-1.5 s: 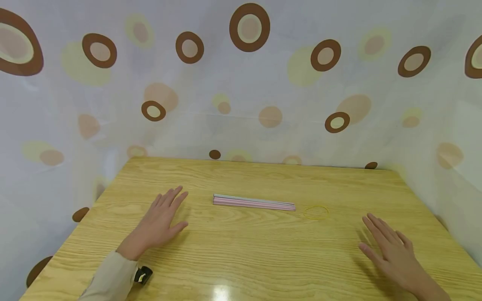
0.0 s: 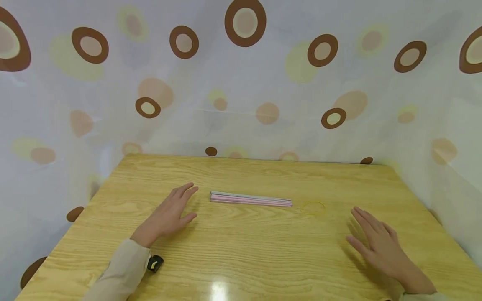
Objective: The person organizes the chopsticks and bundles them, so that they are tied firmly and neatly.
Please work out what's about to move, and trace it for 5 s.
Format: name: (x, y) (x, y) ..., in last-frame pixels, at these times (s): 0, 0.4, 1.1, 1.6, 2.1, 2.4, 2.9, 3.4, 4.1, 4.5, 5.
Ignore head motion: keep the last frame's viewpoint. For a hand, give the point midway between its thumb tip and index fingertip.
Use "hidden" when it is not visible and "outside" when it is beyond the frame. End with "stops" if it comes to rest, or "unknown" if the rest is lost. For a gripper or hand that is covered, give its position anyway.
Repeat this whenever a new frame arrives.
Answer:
left hand: (205, 198) (206, 198) (213, 195) (216, 194) (219, 192) (220, 190) (225, 189) (226, 190) (229, 190) (231, 191) (233, 191)
right hand: (349, 218) (346, 217) (341, 215) (330, 213) (322, 211) (322, 212) (319, 210) (314, 211) (306, 208) (301, 205) (295, 201)

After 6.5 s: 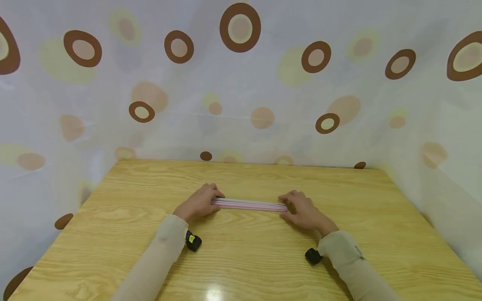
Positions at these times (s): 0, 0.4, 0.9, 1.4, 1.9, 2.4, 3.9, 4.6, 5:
left hand: (229, 201) (229, 201) (230, 204) (230, 202) (230, 204) (229, 208) (233, 206) (234, 208) (233, 211)

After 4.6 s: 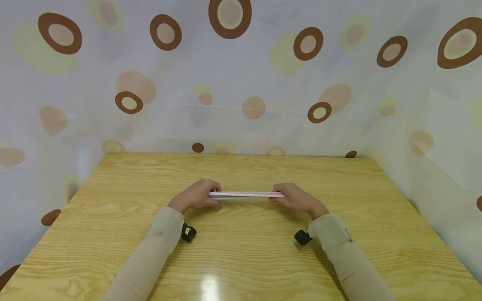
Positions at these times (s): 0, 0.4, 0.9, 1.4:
right hand: (276, 199) (274, 199) (273, 185) (279, 176)

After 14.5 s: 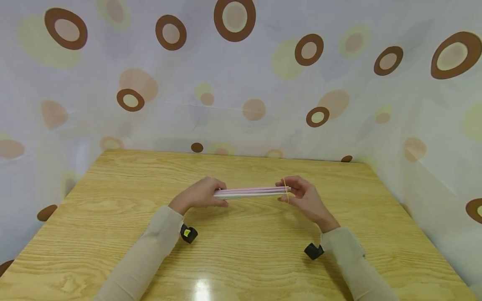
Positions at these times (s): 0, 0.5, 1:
yellow rubber band: (286, 191) (276, 192) (278, 194)

